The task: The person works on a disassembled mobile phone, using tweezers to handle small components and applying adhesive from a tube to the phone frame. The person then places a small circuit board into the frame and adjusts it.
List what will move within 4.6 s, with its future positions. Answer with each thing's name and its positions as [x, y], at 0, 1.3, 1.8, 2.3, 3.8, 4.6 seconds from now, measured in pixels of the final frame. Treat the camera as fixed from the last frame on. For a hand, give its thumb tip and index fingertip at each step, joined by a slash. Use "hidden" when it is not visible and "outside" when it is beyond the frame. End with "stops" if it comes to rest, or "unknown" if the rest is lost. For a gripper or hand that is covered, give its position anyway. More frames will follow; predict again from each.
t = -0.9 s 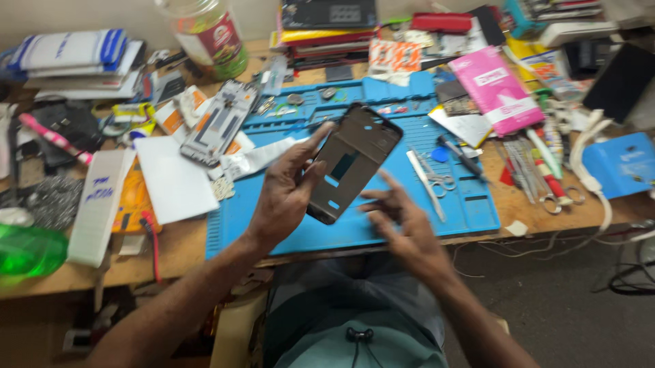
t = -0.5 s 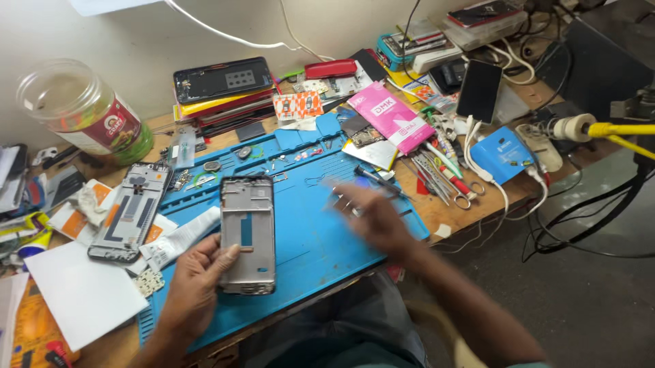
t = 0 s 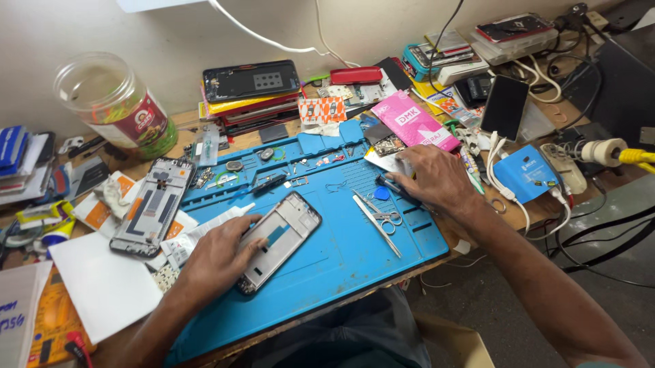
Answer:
silver phone frame with slot cutout: [276, 241] [284, 236] [269, 259] [269, 259] [270, 261] [339, 145]
phone chassis with black strips: [154, 205] [154, 205] [154, 205] [152, 198] [198, 232] [278, 249]
small copper-shielded circuit board: [387, 146] [347, 240] [331, 274] stops
left hand: [266, 237]/[259, 213] [283, 265]/[257, 214] [234, 230]/[217, 192] [154, 235]/[89, 199] [206, 278]/[156, 207] [282, 274]/[263, 222]
right hand: [393, 174]/[402, 156] [346, 219]/[356, 227] [366, 177]/[366, 170] [329, 160]/[328, 150] [303, 264]/[244, 229] [363, 180]/[369, 154]

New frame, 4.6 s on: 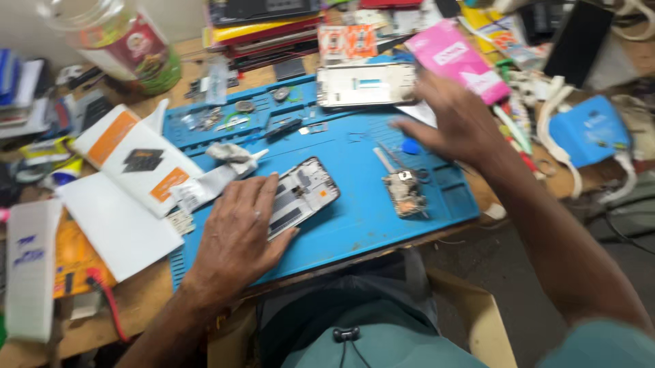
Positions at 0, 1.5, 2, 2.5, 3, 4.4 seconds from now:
metal tweezers: [387, 166] [383, 181] [384, 182] [434, 193] [380, 196] [380, 196]
left hand: [294, 231]/[275, 174] [291, 227]/[269, 172] [290, 226]/[266, 174] [287, 221]/[263, 163] [292, 224]/[265, 156] [281, 227]/[251, 167]
right hand: [393, 130]/[403, 98] [400, 208]/[393, 180] [414, 206]/[407, 174] [422, 203]/[421, 167] [405, 182]/[394, 165] [308, 165]/[302, 162]

